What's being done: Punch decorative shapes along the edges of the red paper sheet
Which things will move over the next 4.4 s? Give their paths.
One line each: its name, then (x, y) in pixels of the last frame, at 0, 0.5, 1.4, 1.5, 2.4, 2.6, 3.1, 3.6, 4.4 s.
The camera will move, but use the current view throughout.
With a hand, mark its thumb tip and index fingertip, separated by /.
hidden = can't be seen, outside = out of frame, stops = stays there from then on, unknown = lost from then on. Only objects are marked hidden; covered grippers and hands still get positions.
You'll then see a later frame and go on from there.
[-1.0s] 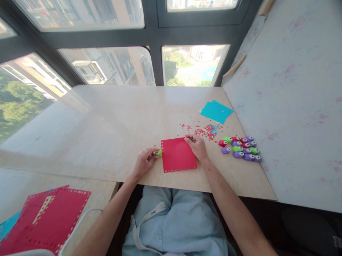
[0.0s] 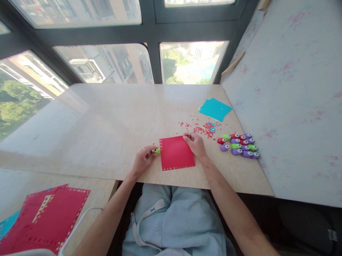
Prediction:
left hand: (155, 153)/(158, 149) (156, 153)/(158, 148) (156, 153)/(158, 148) (156, 153)/(158, 148) (158, 154)/(161, 149) (159, 154)/(161, 149) (158, 155)/(155, 147) (160, 150)/(152, 159) (163, 149)/(155, 156)

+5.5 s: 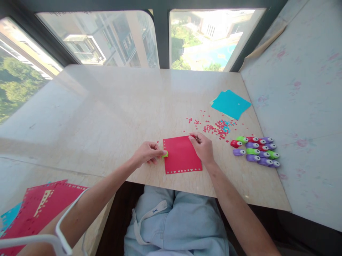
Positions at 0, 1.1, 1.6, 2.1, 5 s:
green craft punch: (165, 154) (164, 154) (165, 154) (165, 152) (238, 154)
left hand: (168, 152)/(157, 154) (169, 152)/(158, 154) (169, 153)/(159, 155) (167, 153)/(159, 152) (236, 157)/(240, 146)

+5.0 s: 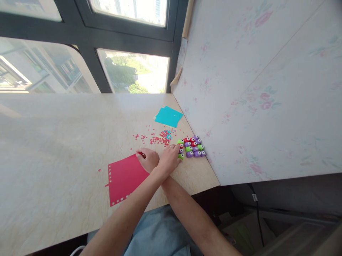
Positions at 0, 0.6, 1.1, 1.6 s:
left hand: (180, 160)/(180, 149) (181, 157)/(183, 148) (184, 191)/(181, 192) (206, 221)/(193, 216)

